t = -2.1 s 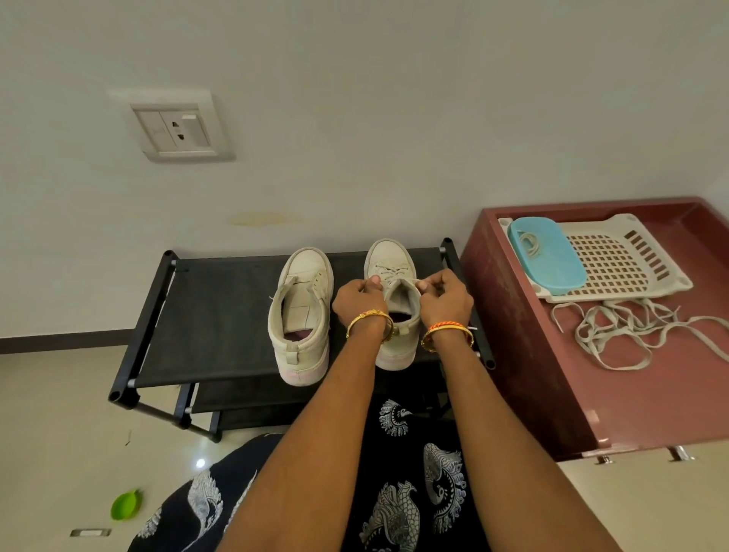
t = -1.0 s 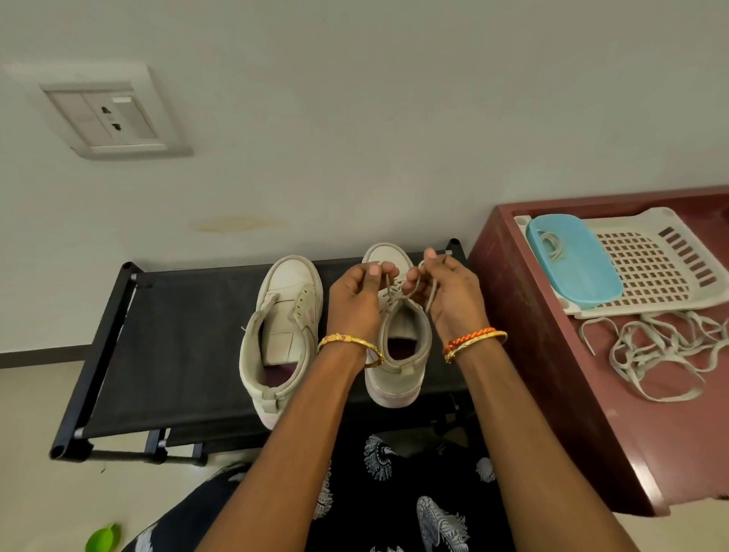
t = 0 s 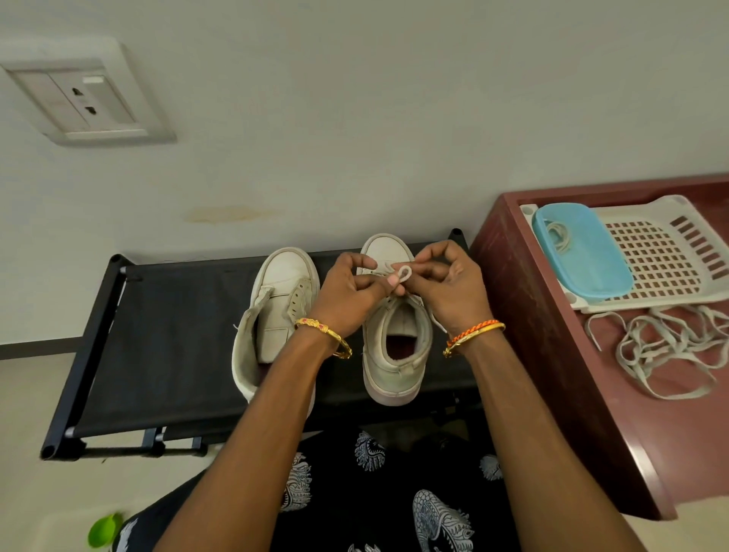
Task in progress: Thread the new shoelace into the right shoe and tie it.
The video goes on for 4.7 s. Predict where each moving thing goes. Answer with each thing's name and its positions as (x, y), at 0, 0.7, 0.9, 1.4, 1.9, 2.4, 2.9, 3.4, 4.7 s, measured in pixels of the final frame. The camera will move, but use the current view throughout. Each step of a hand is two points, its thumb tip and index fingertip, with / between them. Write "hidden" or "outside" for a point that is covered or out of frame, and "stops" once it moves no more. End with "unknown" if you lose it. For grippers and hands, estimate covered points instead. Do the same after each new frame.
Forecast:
white shoelace: (401, 275) (395, 284) (396, 285) (401, 284) (402, 286) (394, 287) (386, 288) (396, 291) (393, 293)
left hand: (395, 276)/(386, 264) (389, 278)/(393, 273) (391, 276)/(396, 271) (389, 273)/(401, 265) (385, 281)/(386, 284) (384, 283)/(392, 297) (385, 285)/(387, 295) (392, 262)/(390, 272) (376, 276)/(350, 274)
right hand: (393, 276)/(415, 260) (398, 286)/(393, 268) (401, 273)/(396, 270) (404, 264)/(396, 272) (405, 264)/(402, 272) (409, 261)/(410, 288) (387, 288)/(402, 306) (402, 316)/(424, 330) (399, 278)/(405, 288)

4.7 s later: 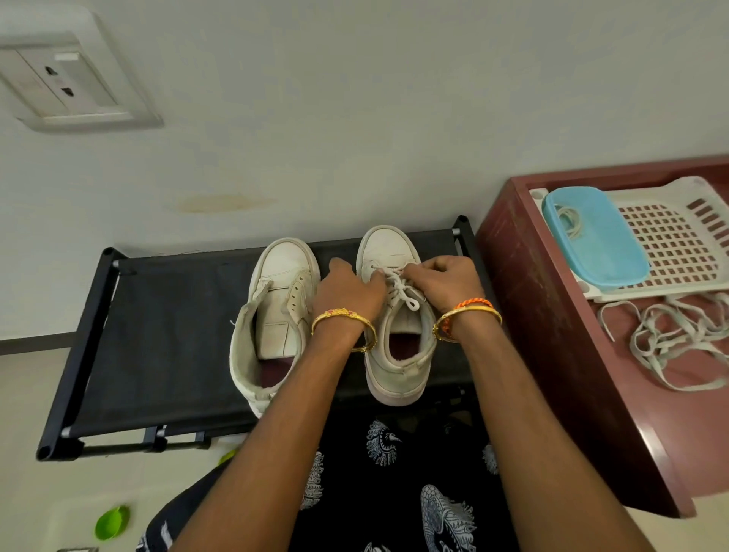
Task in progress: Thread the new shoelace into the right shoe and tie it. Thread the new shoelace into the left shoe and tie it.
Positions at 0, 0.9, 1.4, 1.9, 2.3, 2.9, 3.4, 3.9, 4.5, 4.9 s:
white shoelace: (568, 220) (568, 220) (568, 220) (568, 220) (573, 209) (391, 207) (317, 276) (303, 307) (322, 301) (323, 301)
white sneaker with pinkish sole: (275, 324) (275, 324) (275, 324) (275, 324) (275, 324) (275, 324) (275, 324) (275, 324) (282, 337) (286, 335)
left hand: (378, 267)/(351, 265) (375, 248)/(353, 225) (391, 250)/(384, 240) (404, 260)/(396, 253) (396, 256)/(389, 250) (305, 198)/(362, 199) (261, 229)/(263, 223) (286, 247)/(283, 235) (287, 278)/(291, 271) (294, 279)/(295, 271)
right hand: (403, 269)/(409, 279) (431, 261)/(423, 249) (489, 232)/(483, 224) (577, 216)/(602, 226) (579, 208)/(605, 213) (385, 202)/(380, 204) (352, 249)/(328, 236) (289, 249)/(281, 231) (305, 272)/(304, 273) (307, 269)/(308, 269)

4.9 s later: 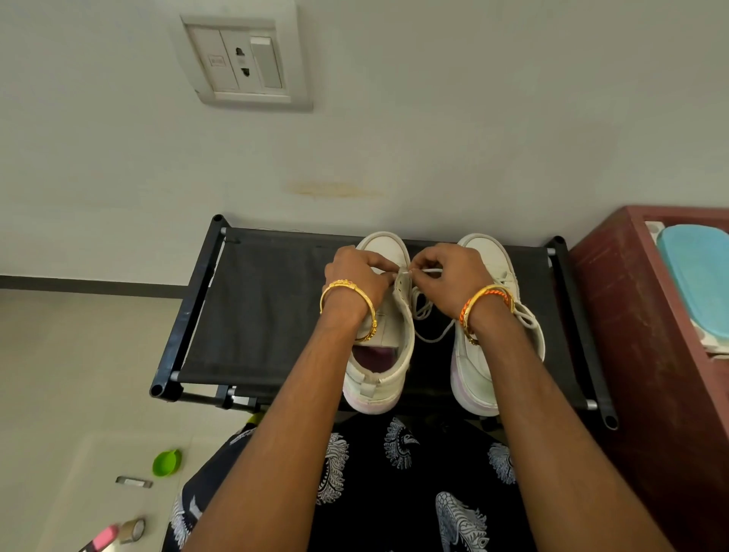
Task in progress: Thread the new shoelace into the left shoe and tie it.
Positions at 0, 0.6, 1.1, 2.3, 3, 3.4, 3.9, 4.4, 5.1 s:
white shoelace: (423, 299) (421, 299) (402, 279) (386, 272) (359, 273) (356, 273) (364, 275) (344, 275) (359, 277)
left hand: (395, 273)/(396, 265) (389, 270)/(393, 272) (315, 206)/(321, 202) (379, 266)/(369, 272) (349, 266)/(357, 274) (348, 270)/(359, 274) (353, 262)/(358, 273) (195, 281)/(195, 287) (340, 268)/(341, 267)
right hand: (411, 266)/(410, 266) (411, 270)/(398, 263) (386, 243)/(389, 217) (390, 263)/(392, 261) (373, 272)/(369, 261) (363, 272)/(371, 260) (369, 273)/(375, 245) (387, 281)/(398, 276) (393, 313)/(397, 291)

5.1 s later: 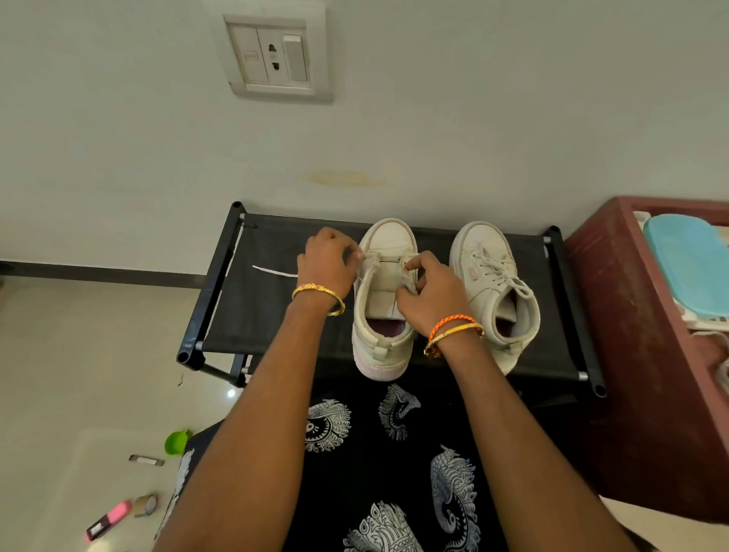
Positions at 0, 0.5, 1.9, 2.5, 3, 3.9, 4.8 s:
white shoelace: (370, 257) (356, 255) (398, 255) (393, 257) (391, 257) (416, 202) (454, 135)
left hand: (353, 249)/(352, 249) (276, 254)/(265, 241) (364, 257)/(364, 252) (368, 252)/(370, 247) (362, 248)/(364, 251) outside outside
right hand: (401, 288)/(405, 269) (393, 280)/(406, 272) (459, 202)/(451, 202) (419, 258)/(409, 244) (440, 240)/(435, 244) (574, 8)/outside outside

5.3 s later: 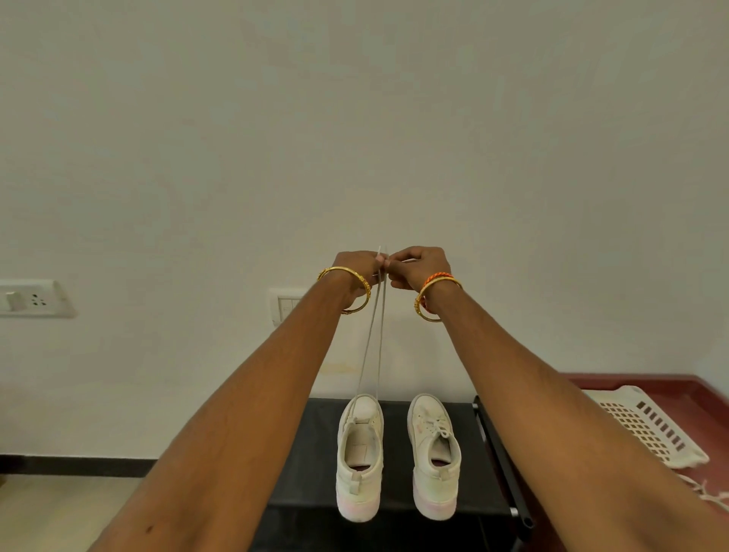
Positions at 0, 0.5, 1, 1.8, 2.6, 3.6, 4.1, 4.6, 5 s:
white shoelace: (374, 347) (373, 348) (355, 420) (363, 422) (366, 424) (360, 423) (356, 425) stops
left hand: (379, 260)/(390, 261) (376, 261)/(382, 264) (323, 344)/(322, 327) (350, 418)/(351, 417) (343, 421)/(347, 422) (339, 421)/(340, 422) (348, 426)/(346, 421) stops
right hand: (384, 262)/(389, 263) (390, 261)/(389, 261) (406, 337)/(405, 339) (379, 416)/(377, 416) (388, 420)/(383, 418) (374, 408)/(368, 405) (361, 420)/(363, 419) (356, 426)/(357, 425) (355, 429)/(355, 428)

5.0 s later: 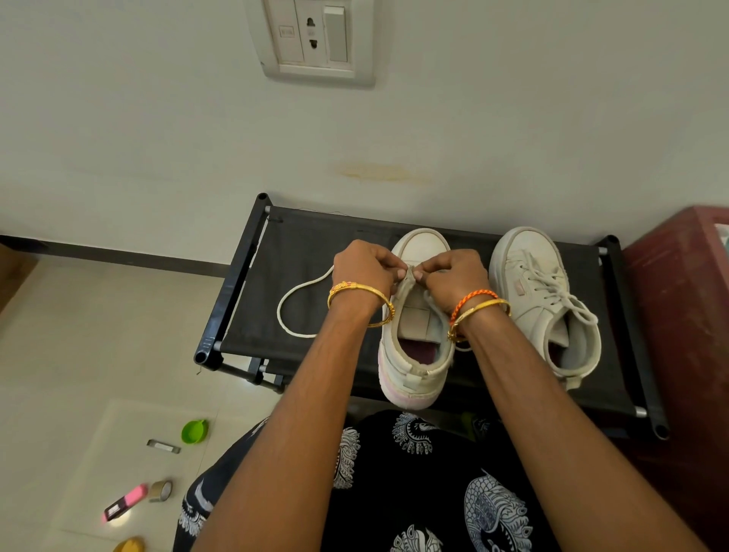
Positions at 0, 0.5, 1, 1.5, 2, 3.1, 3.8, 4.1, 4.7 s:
white shoelace: (410, 271) (407, 271) (391, 265) (415, 272) (409, 269) (403, 270) (406, 270) (408, 266) (392, 254)
white sneaker with pinkish sole: (417, 320) (416, 320) (419, 321) (419, 322) (420, 319) (421, 320) (423, 321) (424, 316) (414, 297)
left hand: (401, 269)/(403, 265) (399, 267)/(400, 268) (312, 248)/(309, 242) (406, 265)/(412, 262) (384, 250)/(383, 254) (367, 251)/(361, 257) (409, 270)/(403, 261) (403, 262)/(398, 264) (373, 255)/(372, 269)
right hand: (412, 272)/(411, 271) (412, 272)/(411, 267) (437, 307)/(459, 283) (435, 311)/(460, 289) (437, 310)/(448, 310) (435, 308)/(444, 313) (440, 301)/(457, 298) (451, 299)/(458, 295) (444, 281)/(459, 272)

